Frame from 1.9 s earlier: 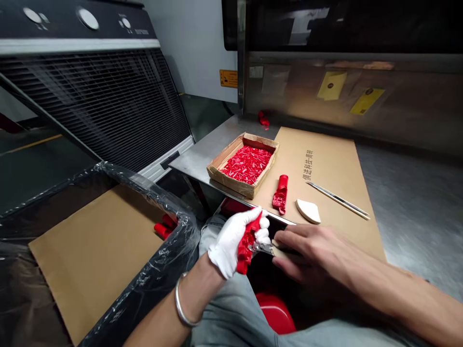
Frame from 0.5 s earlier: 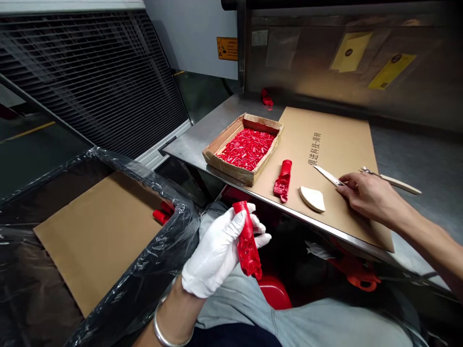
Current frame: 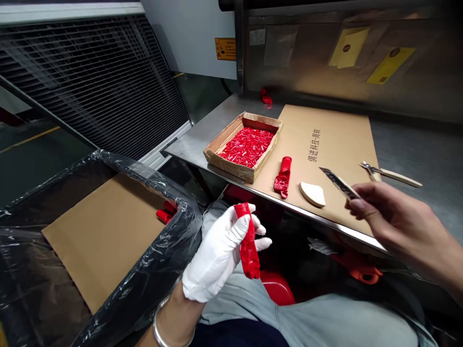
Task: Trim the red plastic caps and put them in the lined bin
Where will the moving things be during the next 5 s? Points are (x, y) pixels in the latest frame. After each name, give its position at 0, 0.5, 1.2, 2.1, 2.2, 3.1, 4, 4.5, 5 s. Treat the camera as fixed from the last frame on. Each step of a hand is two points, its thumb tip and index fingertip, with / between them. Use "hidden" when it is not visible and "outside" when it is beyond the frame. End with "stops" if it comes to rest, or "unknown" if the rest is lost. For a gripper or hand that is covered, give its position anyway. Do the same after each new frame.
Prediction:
red plastic cap: (247, 241) (262, 245) (269, 252) (267, 244) (266, 244) (269, 244) (272, 244) (282, 261) (280, 261)
utility knife: (346, 188) (319, 250) (308, 259) (302, 253) (302, 253) (313, 249) (309, 243) (313, 265) (311, 261)
left hand: (250, 214)/(254, 209) (275, 253)/(271, 238) (279, 257)/(279, 243) (278, 248)/(273, 235) (278, 247)/(273, 235) (280, 246)/(269, 241) (287, 255)/(269, 223) (286, 269)/(293, 260) (282, 264)/(289, 263)
right hand: (352, 203)/(349, 198) (340, 267)/(325, 247) (330, 275)/(317, 249) (321, 268)/(312, 245) (319, 267)/(311, 245) (299, 254)/(296, 261) (300, 247)/(292, 260) (333, 277)/(319, 253) (331, 274)/(319, 253)

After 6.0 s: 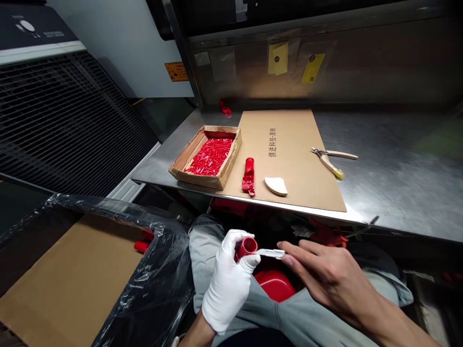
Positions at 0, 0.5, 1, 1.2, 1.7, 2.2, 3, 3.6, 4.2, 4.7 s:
red plastic cap: (247, 248) (247, 249) (243, 248) (242, 247) (259, 258) (262, 262) (265, 269) (261, 266) (243, 247) (232, 251)
utility knife: (276, 254) (277, 245) (272, 255) (277, 250) (272, 246) (291, 241) (281, 238) (278, 240) (305, 185) (311, 166)
left hand: (254, 250)/(252, 240) (255, 251)/(250, 240) (257, 250)/(245, 236) (258, 250)/(243, 238) (274, 266)/(264, 245) (272, 272)/(268, 253) (263, 278)/(273, 258) (261, 272)/(271, 262) (251, 242)/(252, 237) (228, 227)/(232, 224)
right hand: (291, 258)/(278, 244) (289, 254)/(280, 237) (287, 261)/(275, 249) (289, 259)/(277, 249) (263, 254)/(272, 269) (271, 253)/(273, 261) (259, 259)/(283, 270) (257, 254)/(276, 264) (296, 195)/(300, 199) (278, 185)/(278, 173)

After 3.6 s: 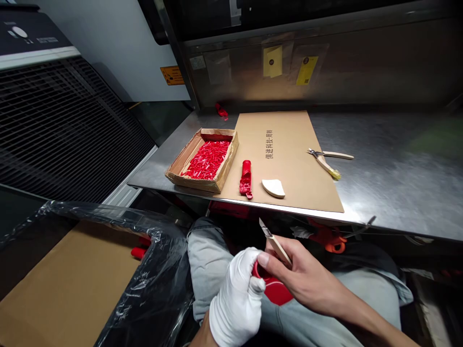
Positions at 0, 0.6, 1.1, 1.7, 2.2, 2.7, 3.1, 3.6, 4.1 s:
red plastic cap: (260, 271) (241, 251) (231, 255) (226, 262) (227, 274) (226, 272) (214, 265) (239, 170) (249, 178)
red plastic cap: (246, 179) (246, 179) (246, 179) (246, 179) (246, 179) (246, 179) (246, 179) (272, 170) (275, 180)
utility knife: (276, 244) (302, 187) (308, 168) stops
white wedge sponge: (273, 188) (273, 188) (272, 187) (236, 280) (226, 280) (238, 264) (255, 177) (287, 171) hidden
left hand: (260, 278)/(269, 266) (249, 246)/(251, 241) (226, 232)/(230, 228) (216, 224)/(220, 248) (220, 232)/(226, 238) (220, 227)/(229, 233) (208, 228)/(219, 227) (243, 170)/(239, 166) (275, 178)/(272, 175)
right hand: (255, 259)/(274, 268) (293, 197)/(297, 201) (275, 188)/(275, 175) (241, 292)/(225, 273) (245, 293)/(217, 275) (248, 270)/(228, 253) (251, 175)/(255, 171) (268, 175)/(277, 163) (275, 195)/(277, 180)

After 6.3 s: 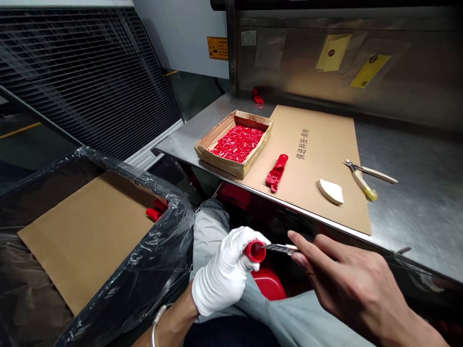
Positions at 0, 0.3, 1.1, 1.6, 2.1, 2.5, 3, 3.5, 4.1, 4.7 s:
red plastic cap: (255, 252) (255, 248) (254, 240) (255, 239) (252, 239) (262, 249) (264, 251) (261, 246) (259, 242) (263, 242)
utility knife: (286, 249) (284, 246) (283, 244) (298, 242) (292, 234) (291, 248) (289, 247) (287, 248) (287, 246) (301, 243)
left hand: (257, 254)/(267, 250) (257, 251)/(266, 248) (258, 243)/(261, 231) (265, 244)/(260, 230) (256, 243)/(249, 220) (261, 247)/(272, 248) (263, 253)/(272, 252) (262, 250)/(270, 247) (256, 245)/(267, 235) (269, 248)/(265, 234)
right hand: (302, 258)/(291, 236) (298, 256)/(289, 236) (294, 256)/(286, 237) (286, 248)/(287, 260) (285, 242)/(281, 237) (301, 257)/(291, 236) (299, 256)/(290, 237) (297, 256)/(287, 239) (295, 256)/(287, 238) (291, 245)/(297, 261)

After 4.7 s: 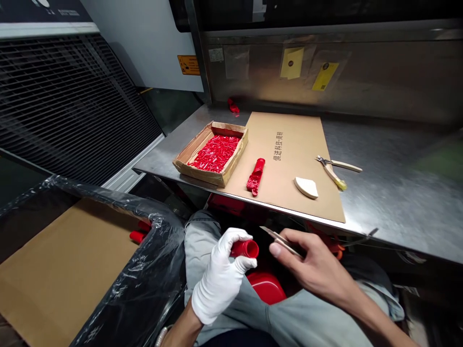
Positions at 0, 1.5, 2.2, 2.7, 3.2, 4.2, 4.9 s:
red plastic cap: (246, 249) (249, 244) (252, 246) (243, 246) (237, 270) (229, 255) (233, 262)
utility knife: (282, 243) (278, 245) (283, 244) (289, 235) (280, 245) (289, 173) (289, 173)
white wedge sponge: (306, 187) (306, 187) (306, 187) (306, 187) (306, 187) (312, 190) (245, 252)
left hand: (254, 253)/(249, 240) (253, 247)/(250, 235) (261, 251)/(254, 239) (251, 246)/(243, 229) (233, 234)/(245, 236) (232, 227)/(236, 219) (236, 224)/(237, 228)
right hand: (272, 247)/(280, 262) (284, 254)/(279, 241) (268, 246)/(280, 264) (284, 243)/(282, 246) (276, 250)/(274, 256) (306, 192)/(304, 180) (245, 264)/(232, 250)

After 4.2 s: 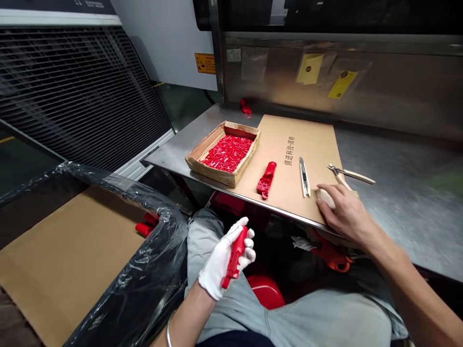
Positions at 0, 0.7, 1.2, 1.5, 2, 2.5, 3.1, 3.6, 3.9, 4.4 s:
red plastic cap: (236, 255) (241, 263) (241, 267) (244, 270) stops
white wedge sponge: (325, 198) (256, 254) (250, 261) (266, 260) (268, 263) (266, 265) (259, 291) (263, 291) (260, 288) hidden
left hand: (241, 227)/(245, 219) (246, 225)/(246, 229) (249, 229)/(251, 228) (251, 230)/(253, 228) (251, 231)/(256, 230) unknown
right hand: (319, 199)/(317, 187) (254, 266)/(242, 250) (257, 278)/(241, 260) (260, 282)/(244, 263) (259, 286)/(245, 267) (258, 287)/(241, 269) (258, 293)/(241, 274) (262, 288)/(247, 270) (260, 299)/(241, 278) (258, 297)/(240, 279)

